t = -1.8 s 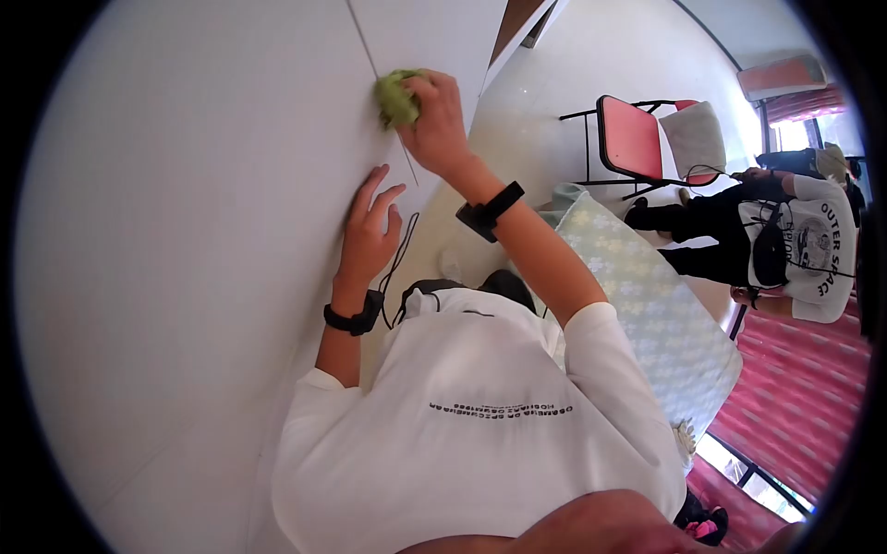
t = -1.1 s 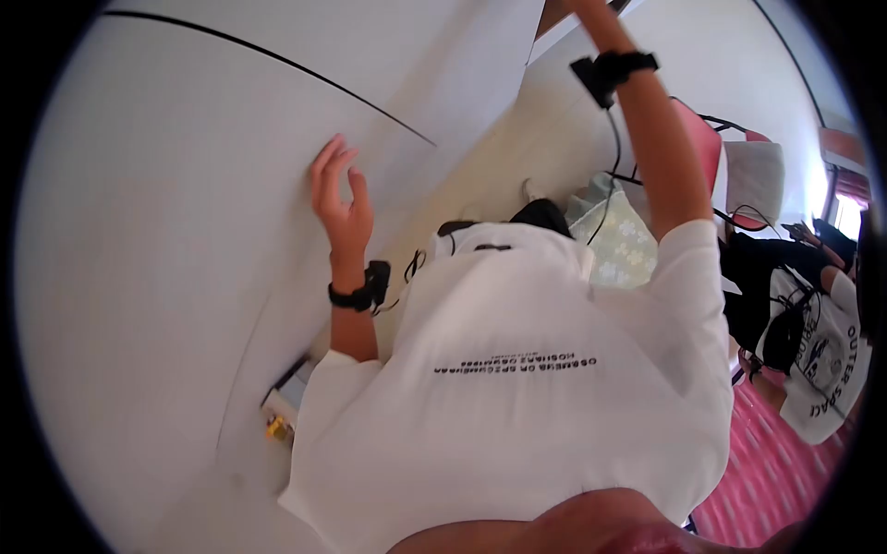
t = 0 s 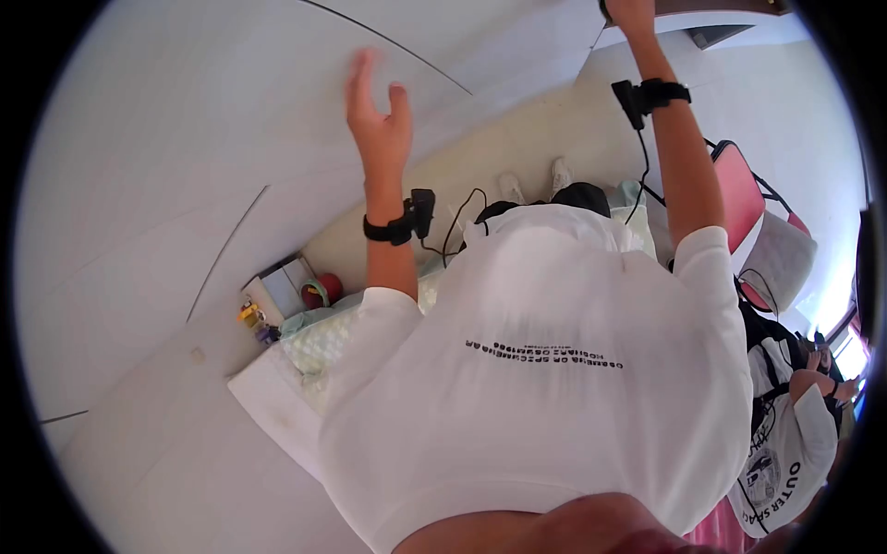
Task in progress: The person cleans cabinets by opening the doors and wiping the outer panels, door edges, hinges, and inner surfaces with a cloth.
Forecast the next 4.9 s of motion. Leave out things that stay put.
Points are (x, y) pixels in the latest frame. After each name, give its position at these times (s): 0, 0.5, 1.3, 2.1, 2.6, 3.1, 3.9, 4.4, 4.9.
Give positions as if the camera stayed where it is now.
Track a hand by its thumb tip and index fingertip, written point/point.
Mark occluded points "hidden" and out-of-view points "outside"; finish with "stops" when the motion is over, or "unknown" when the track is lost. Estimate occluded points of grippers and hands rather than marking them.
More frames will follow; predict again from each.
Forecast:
green cleaning cloth: (606, 10) (539, 84) (511, 104) (556, 160) (680, 160) (727, 175) (684, 105) (748, 81) (768, 127)
tall white cabinet door: (478, 28) (478, 28) outside outside outside (728, 32) (805, 114) hidden (809, 98)
left hand: (391, 83)/(369, 51) outside unknown
right hand: outside (536, 72)/(535, 68) (518, 92)/(513, 91) (562, 142)/(556, 143) (692, 158)/(699, 142) (737, 186)/(757, 180) (809, 140)/(830, 144) (824, 162)/(842, 167) (843, 199)/(846, 193)

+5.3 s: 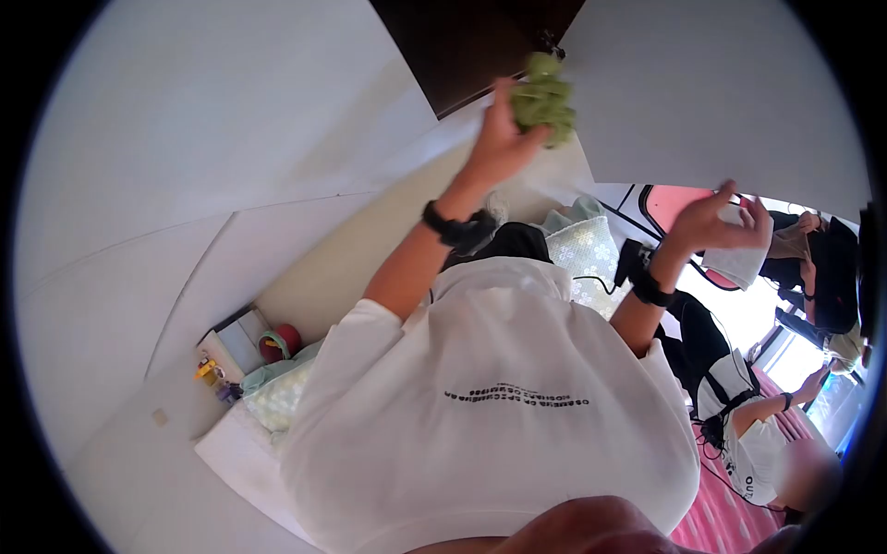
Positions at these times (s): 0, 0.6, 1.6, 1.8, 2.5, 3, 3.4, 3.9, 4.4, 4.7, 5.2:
green cleaning cloth: (543, 101) (210, 242) hidden hidden (319, 427) (120, 243) (109, 224) (111, 245) (108, 231) (192, 240) (330, 372)
tall white cabinet door: (721, 97) (704, 159) stops
tall white cabinet door: (249, 104) (241, 193) (201, 441) (208, 433) (197, 452) (189, 457) (204, 450) (202, 440) (194, 437) (192, 434) (179, 441)
left hand: (542, 128)/(527, 93) (215, 244)/(197, 248) (277, 352)/(270, 340) (296, 373)/(290, 359) (336, 459)/(311, 432) (325, 411)/(305, 395) (330, 408)/(312, 397) (332, 412)/(316, 403) (331, 415)/(319, 406) (333, 411)/(324, 401) (367, 393)/(340, 367)
right hand: (731, 173)/(752, 192) (353, 68)/(393, 41) (331, 416)/(335, 412) (316, 419)/(320, 410) (312, 414)/(299, 409) (133, 243)/(116, 242) (110, 214)/(93, 226) (114, 232)/(97, 259) (126, 221)/(103, 246) (183, 228)/(167, 238) (308, 363)/(280, 361)

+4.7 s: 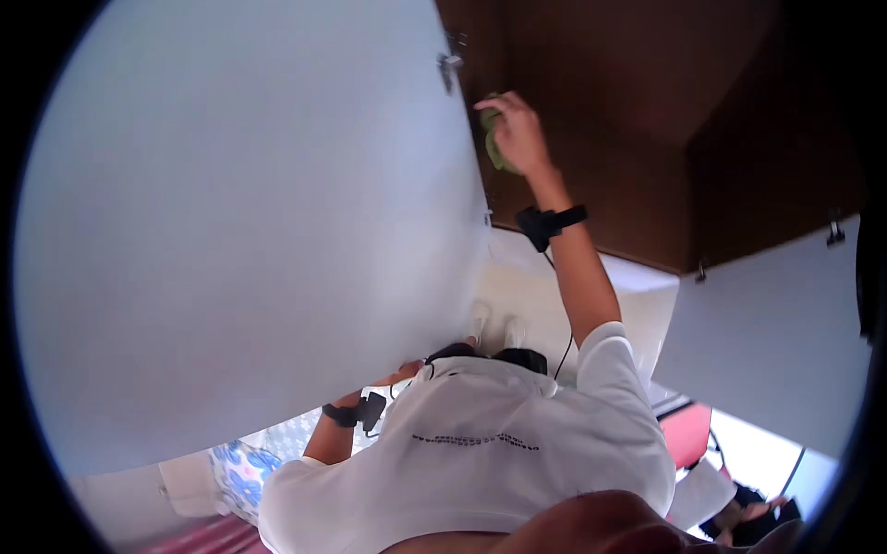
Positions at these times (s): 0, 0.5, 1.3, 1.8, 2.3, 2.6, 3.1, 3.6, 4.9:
green cleaning cloth: (495, 132) (503, 330) (612, 310) (613, 261) (621, 246) (608, 227) (637, 303) (639, 252) (697, 256)
tall white cabinet door: (769, 332) (769, 332) (769, 332) (769, 332) (769, 332) (769, 332) (769, 332) (792, 357) (776, 362)
tall white cabinet door: (256, 229) (319, 237) (575, 121) (533, 89) (508, 99) (514, 89) (587, 61) stops
left hand: (399, 366)/(399, 351) (486, 375)/(480, 336) (549, 270)/(569, 220) (552, 233)/(586, 211) (558, 212)/(583, 198) (568, 217)/(591, 192) (631, 288)/(646, 277) (640, 255)/(642, 251) (694, 255)/(699, 252)
right hand: (501, 118)/(482, 105) (498, 306)/(482, 280) (640, 278)/(634, 264) (668, 234)/(650, 233) (641, 230)/(641, 215) (618, 241)/(623, 211) (655, 308)/(663, 291) (776, 425)/(779, 444) (787, 441)/(762, 443)

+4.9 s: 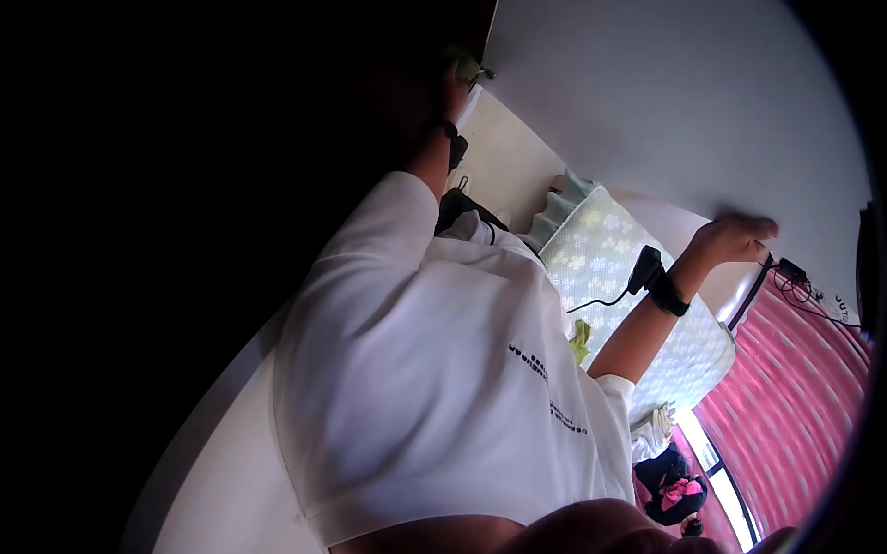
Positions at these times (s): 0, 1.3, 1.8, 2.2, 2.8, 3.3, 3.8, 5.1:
green cleaning cloth: (467, 65) (467, 68) (549, 102) (674, 126) (670, 214) (575, 193) (532, 222) (493, 234)
tall white cabinet door: (679, 111) (672, 109) (684, 118) (704, 152) (638, 223) (641, 181) (580, 168) (472, 157)
left hand: (464, 70)/(463, 58) (457, 65)/(465, 62) (554, 112)/(544, 97) (663, 151)/(685, 127) (678, 189)/(695, 160) (571, 203)/(569, 175) (530, 233)/(526, 204) (489, 272)/(447, 256)
right hand: (778, 230)/(745, 228) (779, 231)/(748, 220) (770, 226)/(738, 222) (758, 207)/(746, 188) (736, 229)/(733, 198) (671, 231)/(658, 202) (578, 226)/(581, 198) (528, 197)/(524, 196)

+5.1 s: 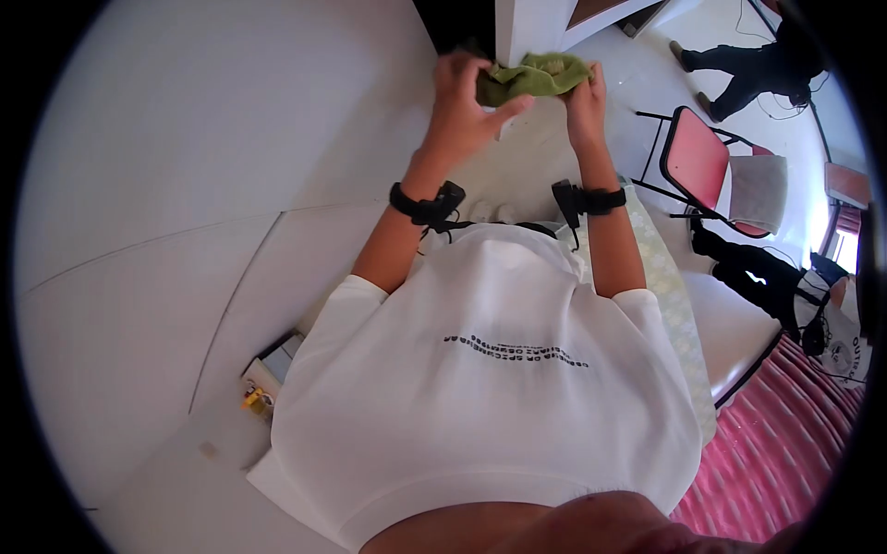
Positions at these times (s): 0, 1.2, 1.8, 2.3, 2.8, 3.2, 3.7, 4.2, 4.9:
green cleaning cloth: (532, 78) (522, 18) (489, 54) (482, 17) (471, 16) (478, 6) (508, 1) outside (441, 26)
tall white cabinet door: (527, 28) (509, 11) outside outside outside (514, 7) stops
left hand: (521, 101)/(484, 64) (474, 46)/(470, 34) (452, 45)/(456, 33) (449, 36)/(453, 8) (455, 32)/(455, 10) (420, 53)/(428, 35) (233, 98)/(199, 93) (236, 104)/(202, 91) (234, 96)/(203, 80)
right hand: (572, 67)/(568, 68) (498, 49)/(503, 25) (465, 54)/(487, 34) (450, 33)/(477, 14) (450, 23)/(471, 12) outside outside outside (436, 38)/(447, 16)

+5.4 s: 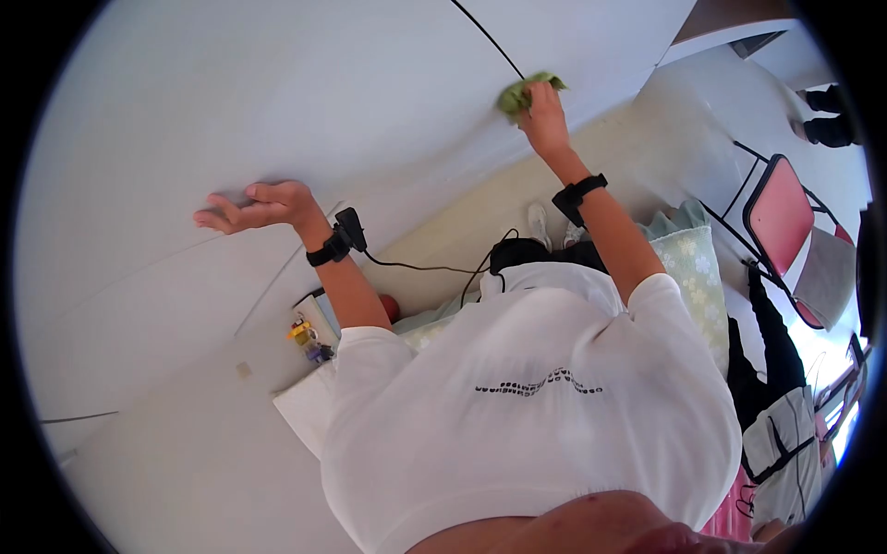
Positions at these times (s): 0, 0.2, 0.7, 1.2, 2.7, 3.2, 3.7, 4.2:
green cleaning cloth: (527, 94) (530, 104) (508, 98) (400, 140) (362, 213) (328, 235) (362, 213) (323, 254)
short white cabinet door: (360, 231) (360, 231) (360, 231) (360, 231) (355, 231) (354, 248) (358, 245) (360, 243)
left hand: (247, 191)/(207, 192) (247, 190)/(207, 194) (255, 189)/(217, 191) (380, 173)/(377, 155) (306, 265)/(287, 260) (311, 282)/(294, 277) (312, 279)/(297, 275) (313, 275)/(295, 274)
right hand: (527, 105)/(523, 87) (530, 113)/(535, 98) (508, 88)/(528, 78) (392, 118)/(416, 129) (353, 198)/(370, 197) (325, 242)/(322, 231) (364, 210)/(346, 198) (332, 263)/(312, 246)

